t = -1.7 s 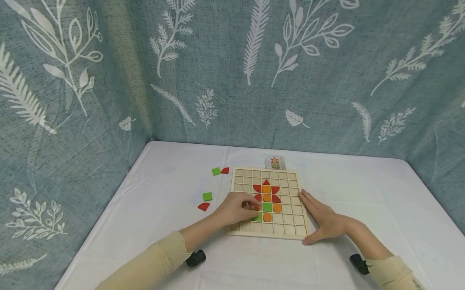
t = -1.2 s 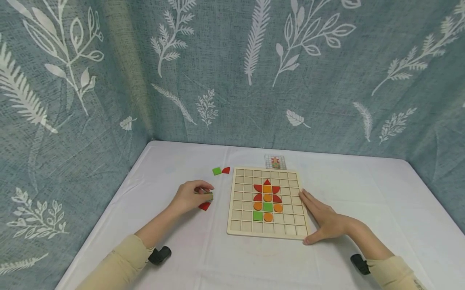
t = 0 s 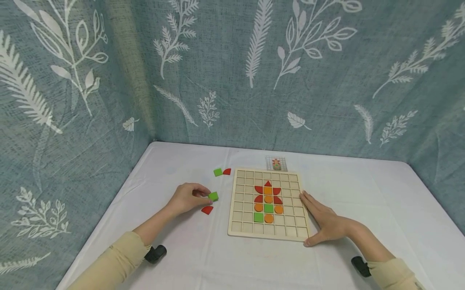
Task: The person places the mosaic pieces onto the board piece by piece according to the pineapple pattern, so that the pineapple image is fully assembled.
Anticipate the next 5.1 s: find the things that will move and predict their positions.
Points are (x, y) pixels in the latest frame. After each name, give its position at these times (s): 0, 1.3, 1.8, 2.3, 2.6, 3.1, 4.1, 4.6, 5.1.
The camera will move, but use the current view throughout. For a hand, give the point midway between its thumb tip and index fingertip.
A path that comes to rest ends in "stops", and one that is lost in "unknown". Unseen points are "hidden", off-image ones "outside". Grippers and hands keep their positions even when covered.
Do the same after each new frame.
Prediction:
green square mosaic tile: (214, 197) (279, 217) stops
red quarter-circle mosaic tile: (227, 172) (227, 172) (227, 172) (227, 172) (227, 172) (227, 172) (228, 176) (224, 186) (223, 187)
left hand: (203, 196) (266, 216) (268, 216) (255, 202) (228, 183) (217, 172) (222, 176) (216, 186) (217, 187)

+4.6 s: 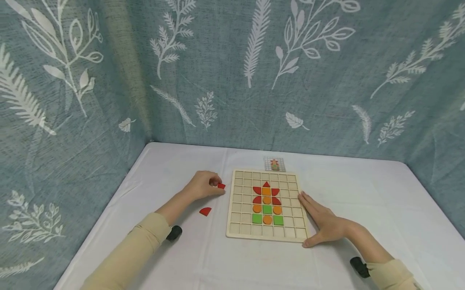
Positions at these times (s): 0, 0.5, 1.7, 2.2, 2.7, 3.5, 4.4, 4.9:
red quarter-circle mosaic tile: (222, 186) (221, 188) (257, 229) stops
left hand: (214, 186) (215, 188) (248, 227) (249, 227) (249, 229) (204, 210) (201, 177) (203, 176)

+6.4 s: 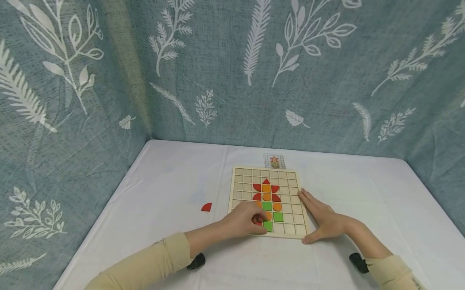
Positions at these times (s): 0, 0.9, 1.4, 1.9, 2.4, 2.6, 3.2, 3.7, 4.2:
red quarter-circle mosaic tile: (207, 207) (207, 207) (207, 207) (212, 210) (215, 212) (216, 212) (234, 211) (268, 219) (279, 227)
left hand: (257, 224) (227, 206) (201, 206) (202, 209) (202, 213) (205, 211) (224, 213) (258, 222) (268, 227)

